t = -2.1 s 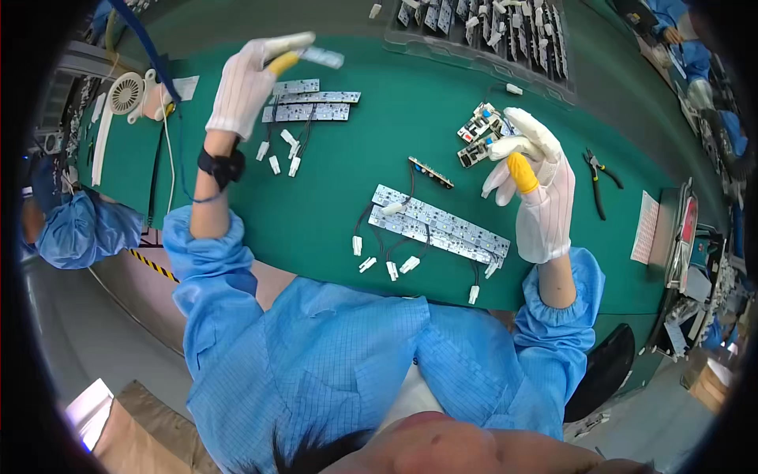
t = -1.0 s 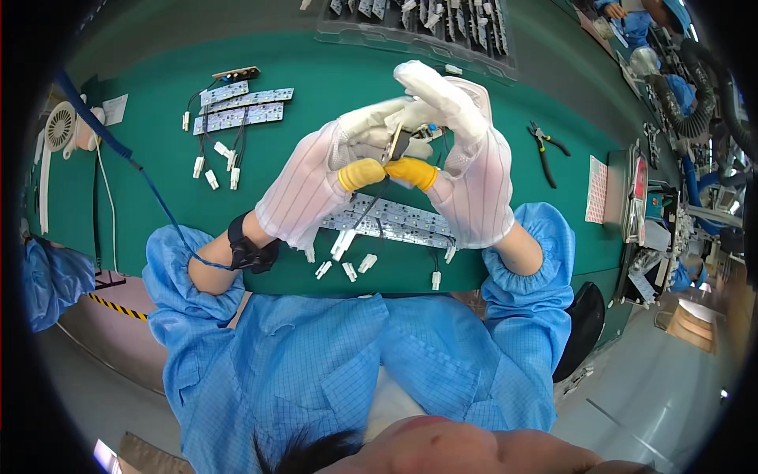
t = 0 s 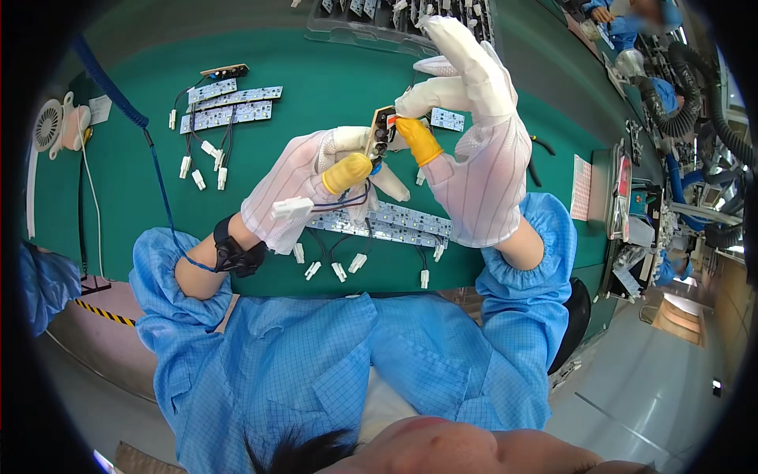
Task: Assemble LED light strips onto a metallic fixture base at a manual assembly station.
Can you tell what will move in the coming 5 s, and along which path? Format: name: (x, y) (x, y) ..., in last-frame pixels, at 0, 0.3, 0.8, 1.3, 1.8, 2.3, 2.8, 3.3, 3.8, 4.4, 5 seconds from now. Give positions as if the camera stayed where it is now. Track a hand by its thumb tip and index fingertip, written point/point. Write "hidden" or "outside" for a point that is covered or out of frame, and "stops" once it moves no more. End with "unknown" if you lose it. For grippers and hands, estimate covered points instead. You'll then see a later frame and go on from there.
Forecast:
small LED circuit board with wire: (380, 136) (359, 116) (288, 89) (296, 91) (356, 142) (383, 154) (390, 152) (394, 163) (393, 165) (401, 160) (394, 162)
left hand: (370, 176)/(379, 155) (357, 142)/(377, 126) (306, 106)/(318, 76) (316, 106)/(327, 78) (370, 156)/(374, 124) (364, 177)/(368, 122) (368, 172)/(369, 137) (360, 185)/(369, 128) (361, 192)/(358, 130) (367, 178)/(371, 137) (358, 180)/(354, 130)
right hand: (427, 131)/(439, 34) (410, 133)/(454, 39) (581, 159)/(588, 145) (576, 157)/(584, 145) (571, 138)/(578, 97) (415, 165)/(407, 127) (426, 160)/(412, 129) (421, 189)/(416, 134) (425, 194)/(415, 139) (435, 183)/(421, 133) (429, 188)/(419, 131)

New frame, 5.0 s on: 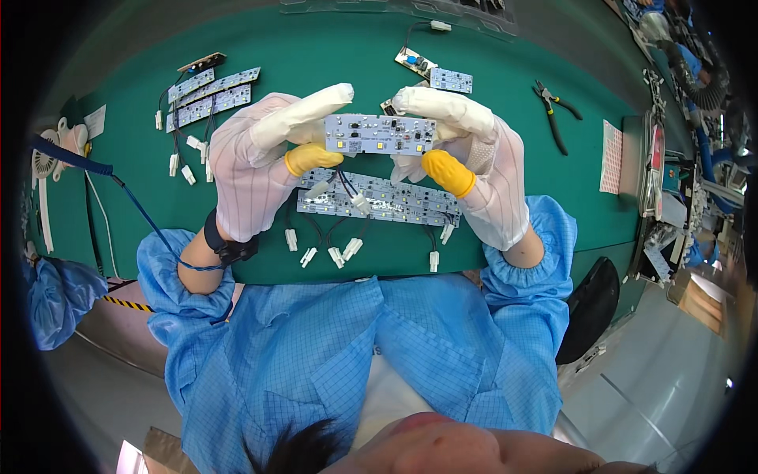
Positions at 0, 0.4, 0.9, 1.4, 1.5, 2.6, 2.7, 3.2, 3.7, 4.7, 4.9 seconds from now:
small LED circuit board with wire: (379, 134) (380, 143) (382, 143) (206, 3) (203, 48) hidden hidden hidden hidden hidden hidden
small LED circuit board with wire: (450, 81) (450, 81) (450, 81) hidden hidden (450, 77) (443, 86) (376, 132) stops
left hand: (340, 158)/(327, 102) (312, 141)/(327, 122) (326, 139)/(345, 123) (166, 37)/(181, 14) (174, 57)/(185, 39) outside (279, 35)/outside (351, 169)/(344, 105) (347, 178)/(338, 108) (337, 168)/(333, 112) (340, 171)/(333, 107)
right hand: (417, 164)/(406, 94) (459, 139)/(406, 134) (428, 139)/(405, 122) (452, 114)/(430, 72) (458, 113)/(436, 73) (462, 102)/(463, 38) (459, 114)/(465, 43) (404, 155)/(399, 97) (417, 161)/(410, 98) (409, 165)/(400, 100) (410, 167)/(400, 101)

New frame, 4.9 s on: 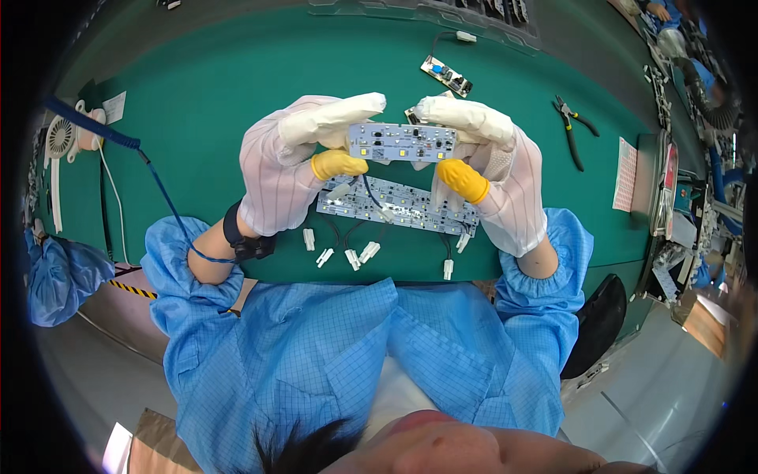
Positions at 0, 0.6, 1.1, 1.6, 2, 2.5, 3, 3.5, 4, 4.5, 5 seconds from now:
small LED circuit board with wire: (402, 142) (399, 140) (271, 65) stops
small LED circuit board with wire: (447, 76) (447, 76) (444, 77) (430, 112) (362, 211) (369, 229) (376, 110) (353, 95) (344, 89) (348, 97) (358, 105)
left hand: (364, 173)/(360, 111) (349, 164)/(368, 136) (226, 69)/(242, 49) (375, 157)/(364, 36) (342, 104)/(346, 58) (292, 94)/(329, 50) (354, 126)/(357, 91) (337, 127)/(323, 88) (324, 121)/(303, 88) (326, 130)/(307, 99) (332, 131)/(324, 98)
right hand: (433, 173)/(425, 109) (442, 142)/(415, 120) (476, 93)/(472, 47) (494, 103)/(453, 86) (416, 138)/(410, 95) (390, 249)/(350, 168) (387, 129)/(415, 22) (381, 115)/(424, 27) (396, 117)/(409, 43) (380, 115)/(394, 44) (380, 114)/(388, 49)

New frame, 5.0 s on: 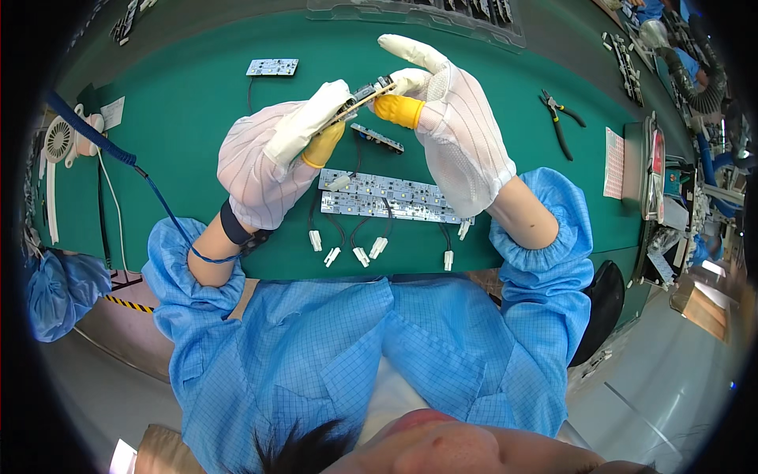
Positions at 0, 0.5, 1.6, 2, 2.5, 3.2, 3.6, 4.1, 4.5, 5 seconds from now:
small LED circuit board with wire: (359, 101) (300, 77) (306, 75) (324, 87) (352, 98) (400, 136) (396, 134) (398, 136) (400, 136) (389, 132)
left hand: (334, 126)/(328, 93) (287, 106)/(279, 64) (300, 114)/(276, 62) (299, 111)/(298, 65) (336, 124)/(325, 81) (369, 167)/(362, 106) (369, 163)/(370, 117) (364, 168)/(359, 110) (365, 160)/(359, 108) (357, 161)/(358, 116)
right hand: (380, 108)/(384, 49) (475, 102)/(471, 82) (608, 135)/(627, 127) (621, 128)/(585, 84) (509, 117)/(457, 47) (432, 148)/(419, 106) (439, 146)/(423, 108) (432, 152)/(422, 101) (426, 161)/(424, 104) (435, 144)/(424, 109)

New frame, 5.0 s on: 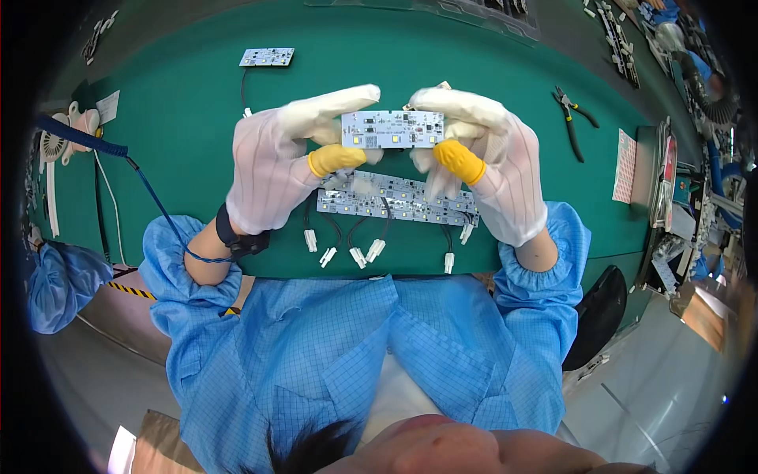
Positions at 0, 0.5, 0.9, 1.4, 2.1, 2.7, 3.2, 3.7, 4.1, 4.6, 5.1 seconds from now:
small LED circuit board with wire: (392, 129) (368, 91) (272, 45) stops
small LED circuit board with wire: (428, 101) (428, 101) (422, 107) (403, 120) (388, 126) (350, 121) (340, 114) (340, 125) (320, 115) (329, 75) (325, 30)
small LED circuit board with wire: (379, 135) (379, 135) (379, 135) (379, 135) (379, 135) (379, 135) (379, 135) (379, 135) (379, 135) (378, 134) (383, 29)
bunch of long LED strips with wires: hidden hidden hidden hidden hidden (606, 48) (606, 48) (606, 48) (586, 19) outside outside
left hand: (356, 161)/(358, 112) (311, 89)/(333, 66) (228, 47)/(239, 23) (410, 157)/(396, 89) (380, 153)/(384, 99) (352, 147)/(350, 88) (337, 126)/(340, 75) (358, 142)/(339, 80) (344, 136)/(310, 72) (330, 86)/(332, 68) (285, 38)/(353, 32)
right hand: (440, 147)/(430, 106) (467, 112)/(438, 70) (450, 110)/(416, 76) (412, 148)/(435, 54) (439, 128)/(497, 47) (633, 145)/(641, 138) (626, 141)/(634, 127) (607, 62)/(627, 50) (577, 18)/(586, 12) (575, 7)/(582, 4) (594, 25)/(593, 12)

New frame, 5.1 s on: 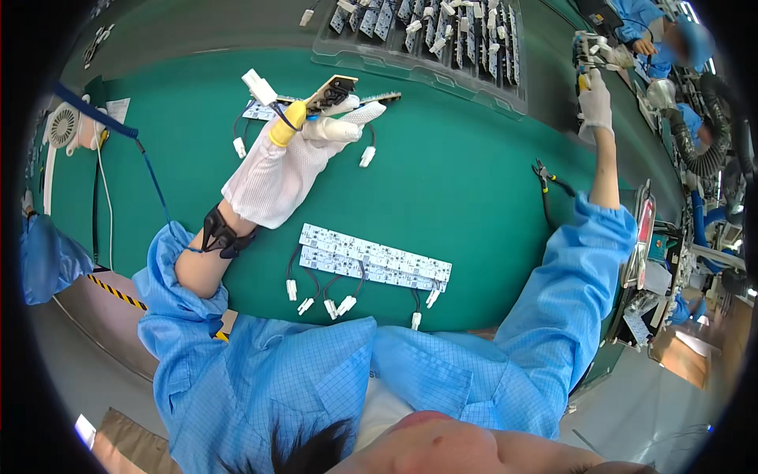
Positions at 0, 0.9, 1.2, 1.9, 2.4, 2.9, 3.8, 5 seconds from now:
small LED circuit board with wire: (326, 95) (375, 189) (392, 206) (378, 204) (379, 201) (369, 166) hidden (283, 87)
small LED circuit board with wire: (379, 98) (372, 101) (372, 101) (372, 101) (372, 101) (372, 101) (406, 181) (444, 173)
bunch of long LED strips with wires: (587, 57) (390, 235) stops
left hand: (289, 104)/(352, 98) (372, 229)/(380, 175) (364, 245)/(356, 183) (353, 234)/(358, 172) (350, 233)/(353, 176) (344, 182)/(350, 143) (288, 93)/(297, 54) (211, 68)/(236, 59)
right hand: (585, 90)/(586, 76) (426, 240)/(427, 139) (404, 226)/(405, 179) (409, 241)/(410, 179) (414, 235)/(409, 182) (419, 225)/(416, 156) (438, 182)/(437, 169) (464, 183)/(468, 162)

